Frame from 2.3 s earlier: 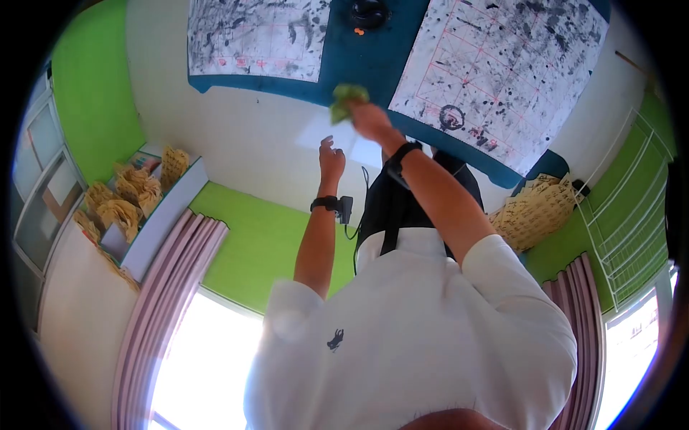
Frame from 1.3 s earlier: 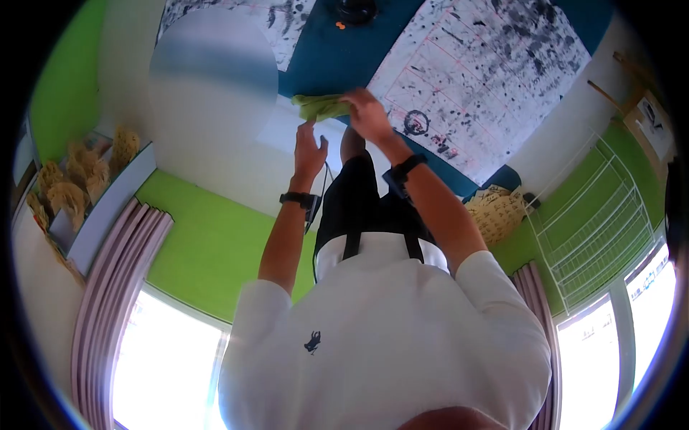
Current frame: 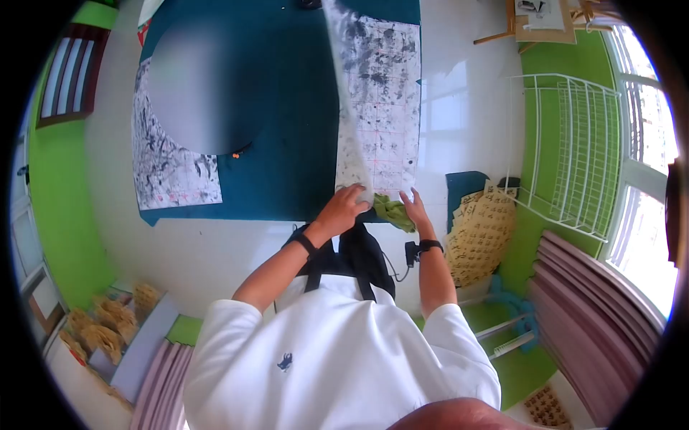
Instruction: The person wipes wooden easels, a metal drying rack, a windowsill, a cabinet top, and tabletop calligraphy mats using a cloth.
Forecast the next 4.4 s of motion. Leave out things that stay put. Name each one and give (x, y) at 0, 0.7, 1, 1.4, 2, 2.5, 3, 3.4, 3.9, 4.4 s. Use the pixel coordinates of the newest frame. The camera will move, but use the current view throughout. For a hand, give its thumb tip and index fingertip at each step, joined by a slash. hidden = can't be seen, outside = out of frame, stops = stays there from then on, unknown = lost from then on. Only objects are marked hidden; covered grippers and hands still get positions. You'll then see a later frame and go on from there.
green cleaning cloth: (393, 212) (415, 191) (419, 181) (361, 140) (345, 172) (376, 178) (413, 147) (358, 202) (381, 173) (354, 115)
heavily ink-stained white calligraphy mat: (375, 107) (410, 121) (400, 123) (380, 117) (353, 122) stops
left hand: (355, 206)/(364, 202) (368, 230)/(377, 224) (375, 223)/(375, 215) (333, 205)/(326, 204) (313, 208)/(292, 203) (373, 201)/(337, 198) (435, 170)/(399, 169) (355, 212)/(354, 222) (408, 163)/(394, 168) (358, 126)/(339, 111)
right hand: (401, 193)/(411, 187) (427, 157)/(418, 157) (431, 149)/(428, 141) (349, 114)/(349, 90) (354, 201)/(344, 181) (406, 185)/(394, 180) (417, 162)/(409, 157) (402, 169)/(392, 162) (409, 114)/(404, 105) (406, 122)/(404, 109)

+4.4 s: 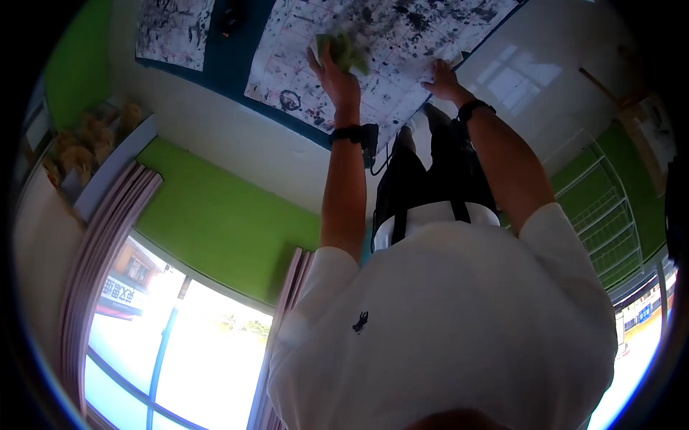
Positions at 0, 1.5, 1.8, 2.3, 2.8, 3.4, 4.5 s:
green cleaning cloth: (343, 53) (370, 96) (384, 112) (436, 179) (553, 258) (608, 277) (655, 181)
left hand: (343, 66)/(325, 43) (398, 122)/(397, 98) (372, 142)/(384, 126) (431, 174)/(437, 169) (554, 269)/(558, 258) (600, 273)/(607, 264) (656, 182)/(653, 179)
right hand: (421, 83)/(431, 68) (414, 69)/(438, 50) (413, 75)/(429, 64) (431, 195)/(440, 170) (541, 267)/(554, 259) (609, 285)/(611, 284) (659, 211)/(655, 205)

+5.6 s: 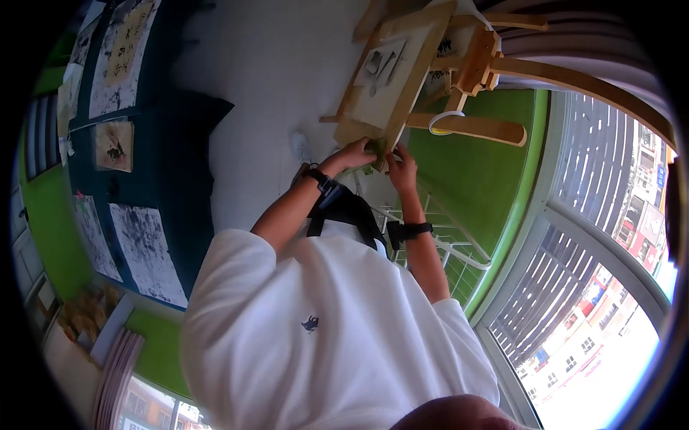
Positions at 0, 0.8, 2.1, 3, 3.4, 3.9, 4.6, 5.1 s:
green cleaning cloth: (377, 153) (376, 176) outside outside hidden hidden hidden hidden
left hand: (373, 159)/(371, 143) (370, 184)/(368, 175) outside outside unknown
right hand: (387, 152)/(393, 143) (388, 155)/(399, 140) (331, 2)/outside outside unknown

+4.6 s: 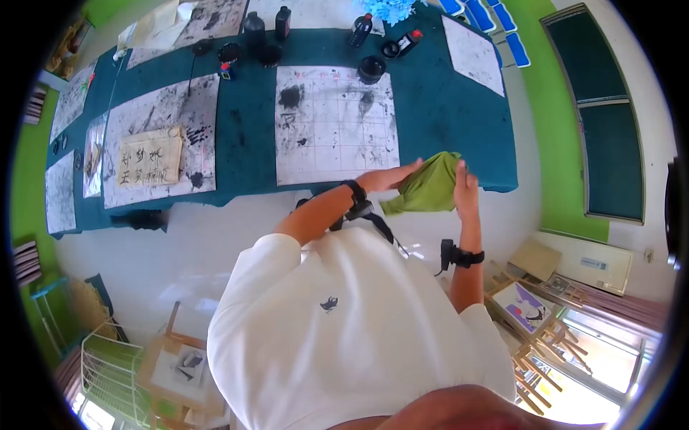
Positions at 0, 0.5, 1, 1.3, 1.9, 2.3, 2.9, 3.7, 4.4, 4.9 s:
green cleaning cloth: (428, 186) (339, 156) (349, 138) (335, 162) (343, 158) (313, 159) (348, 150) (301, 163) (378, 140) (390, 165)
left hand: (422, 162)/(432, 178) (318, 170)/(303, 169) (352, 144)/(352, 130) (323, 171)/(324, 159) (335, 155)/(340, 147) (299, 178)/(303, 162) (356, 164)/(362, 146) (294, 160)/(286, 158) (385, 145)/(378, 131) (356, 175)/(340, 168)
right hand: (465, 163)/(456, 180) (360, 152)/(364, 150) (353, 149)/(342, 140) (352, 169)/(344, 168) (370, 173)/(360, 173) (321, 176)/(312, 167) (365, 161)/(365, 153) (361, 172)/(360, 161) (395, 156)/(392, 137) (398, 156)/(395, 153)

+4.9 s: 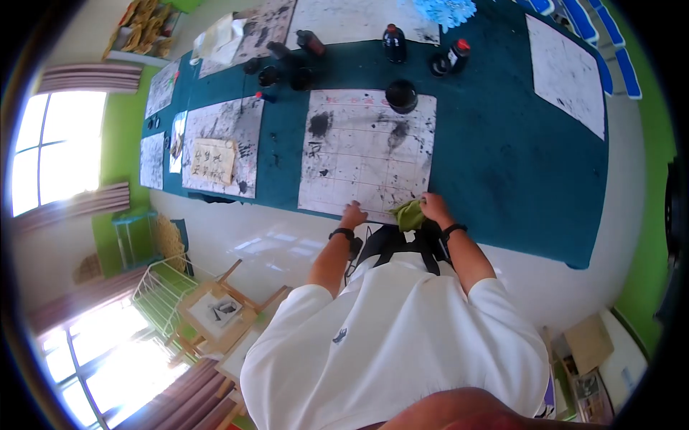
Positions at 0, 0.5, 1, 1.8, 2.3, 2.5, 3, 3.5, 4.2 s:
green cleaning cloth: (408, 214) (458, 212) (447, 229) (385, 184) (413, 201) (396, 200) (365, 217) (486, 236) (446, 222)
left hand: (367, 216)/(357, 204) (377, 219)/(361, 188) (371, 215)/(363, 190) (383, 196)/(376, 175) (416, 206)/(419, 193) (393, 201)/(396, 192) (354, 224)/(349, 215) (470, 247)/(473, 238) (446, 231)/(435, 224)
right hand: (420, 205)/(422, 200) (458, 199)/(470, 197) (449, 224)/(451, 215) (395, 186)/(391, 173) (433, 225)/(433, 212) (406, 221)/(406, 206) (385, 224)/(375, 216) (502, 255)/(495, 242) (446, 234)/(443, 223)

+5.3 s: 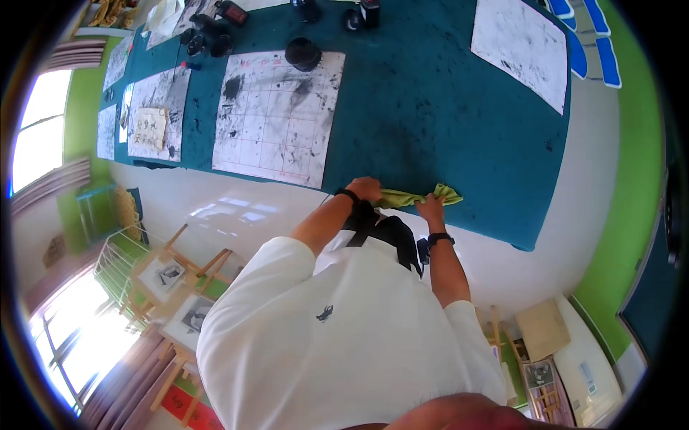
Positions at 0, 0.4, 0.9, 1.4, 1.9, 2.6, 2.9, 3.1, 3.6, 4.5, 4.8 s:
green cleaning cloth: (418, 197) (353, 158) (398, 173) (503, 212) (487, 200) (482, 210) (532, 223) (537, 224) (520, 219) (538, 216) (571, 217)
left hand: (375, 198)/(375, 192) (329, 156)/(323, 149) (373, 183)/(375, 160) (486, 227)/(491, 214) (442, 212)/(441, 188) (478, 226)/(482, 211) (519, 238)/(529, 227) (525, 239)/(535, 229) (492, 246)/(497, 229) (536, 223)/(532, 216) (558, 216)/(554, 218)
right hand: (417, 202)/(428, 197) (352, 174)/(350, 162) (419, 178)/(422, 169) (511, 217)/(513, 217) (473, 207)/(474, 201) (500, 223)/(497, 217) (543, 248)/(541, 243) (549, 245)/(547, 238) (511, 239)/(510, 233) (550, 223)/(545, 214) (584, 205)/(581, 197)

